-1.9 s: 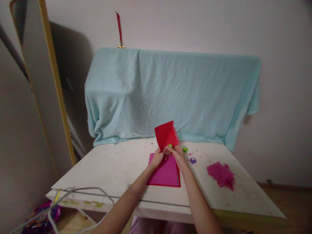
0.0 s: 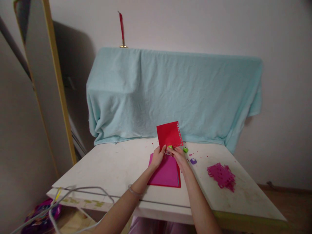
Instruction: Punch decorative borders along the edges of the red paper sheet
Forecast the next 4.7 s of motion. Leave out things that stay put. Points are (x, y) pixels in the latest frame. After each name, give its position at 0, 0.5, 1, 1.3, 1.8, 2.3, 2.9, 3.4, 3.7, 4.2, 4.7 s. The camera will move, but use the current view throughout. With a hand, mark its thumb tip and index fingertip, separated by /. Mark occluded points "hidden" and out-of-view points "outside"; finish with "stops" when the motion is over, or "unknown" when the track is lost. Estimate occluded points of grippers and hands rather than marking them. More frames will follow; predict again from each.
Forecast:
red paper sheet: (169, 135) (169, 134) (169, 134) (169, 135) (169, 134) (169, 134) (169, 135) (170, 135) (169, 134) (165, 133) (163, 133)
right hand: (169, 148)/(169, 148) (170, 147)/(170, 147) (171, 147)/(171, 148) (170, 148)/(170, 147) (169, 147)/(170, 145) (170, 147)/(170, 146) (170, 147)/(171, 146) (171, 147)/(172, 148) (170, 148)/(171, 149) (169, 149)/(167, 149) (177, 143)/(175, 145)

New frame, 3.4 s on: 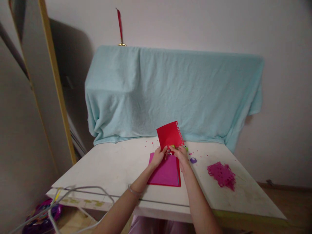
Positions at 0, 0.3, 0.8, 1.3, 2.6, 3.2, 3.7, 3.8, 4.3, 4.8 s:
red paper sheet: (170, 134) (169, 134) (165, 132) (162, 132) (163, 133) (164, 135) stops
green craft punch: (172, 147) (171, 147) (169, 148) (175, 146) (183, 146) (176, 148) (176, 149) stops
right hand: (171, 146)/(172, 147) (170, 147)/(171, 148) (168, 148)/(167, 148) (177, 142)/(175, 145) (186, 141)/(182, 146) (179, 142)/(175, 148) (173, 145)/(174, 151) (175, 144)/(177, 149) (171, 147)/(174, 152) (174, 145)/(176, 149)

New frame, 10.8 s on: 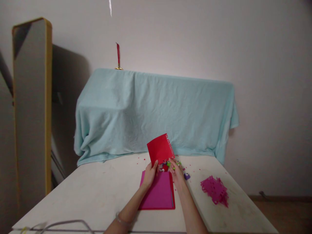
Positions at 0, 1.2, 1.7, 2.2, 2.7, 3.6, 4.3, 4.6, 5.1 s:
right hand: (171, 159)/(172, 164) (176, 161)/(177, 160) (175, 161)/(176, 160) (174, 161)/(175, 158) (176, 162)/(177, 161) (176, 164)/(177, 161) stops

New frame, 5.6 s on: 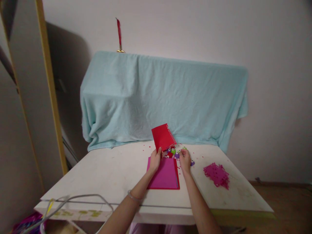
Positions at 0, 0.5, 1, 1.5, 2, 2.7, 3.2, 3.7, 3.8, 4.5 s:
red paper sheet: (163, 136) (163, 137) (163, 137) (164, 137) (164, 137) (164, 137) (163, 137) (158, 136) (159, 136) (155, 136)
left hand: (160, 148)/(162, 155) (160, 148)/(162, 155) (160, 148)/(162, 155) (161, 148)/(162, 155) (161, 148)/(162, 155) (161, 148)/(162, 155) (160, 148)/(162, 155) (158, 146)/(161, 149) (158, 146)/(161, 150) (156, 146)/(159, 145)
right hand: (181, 152)/(181, 150) (181, 152)/(181, 150) (181, 152)/(181, 150) (181, 152)/(181, 150) (181, 152)/(181, 150) (181, 152)/(181, 150) (194, 149)/(195, 145) (193, 166)/(191, 160) (191, 166)/(189, 161) (182, 152)/(183, 150)

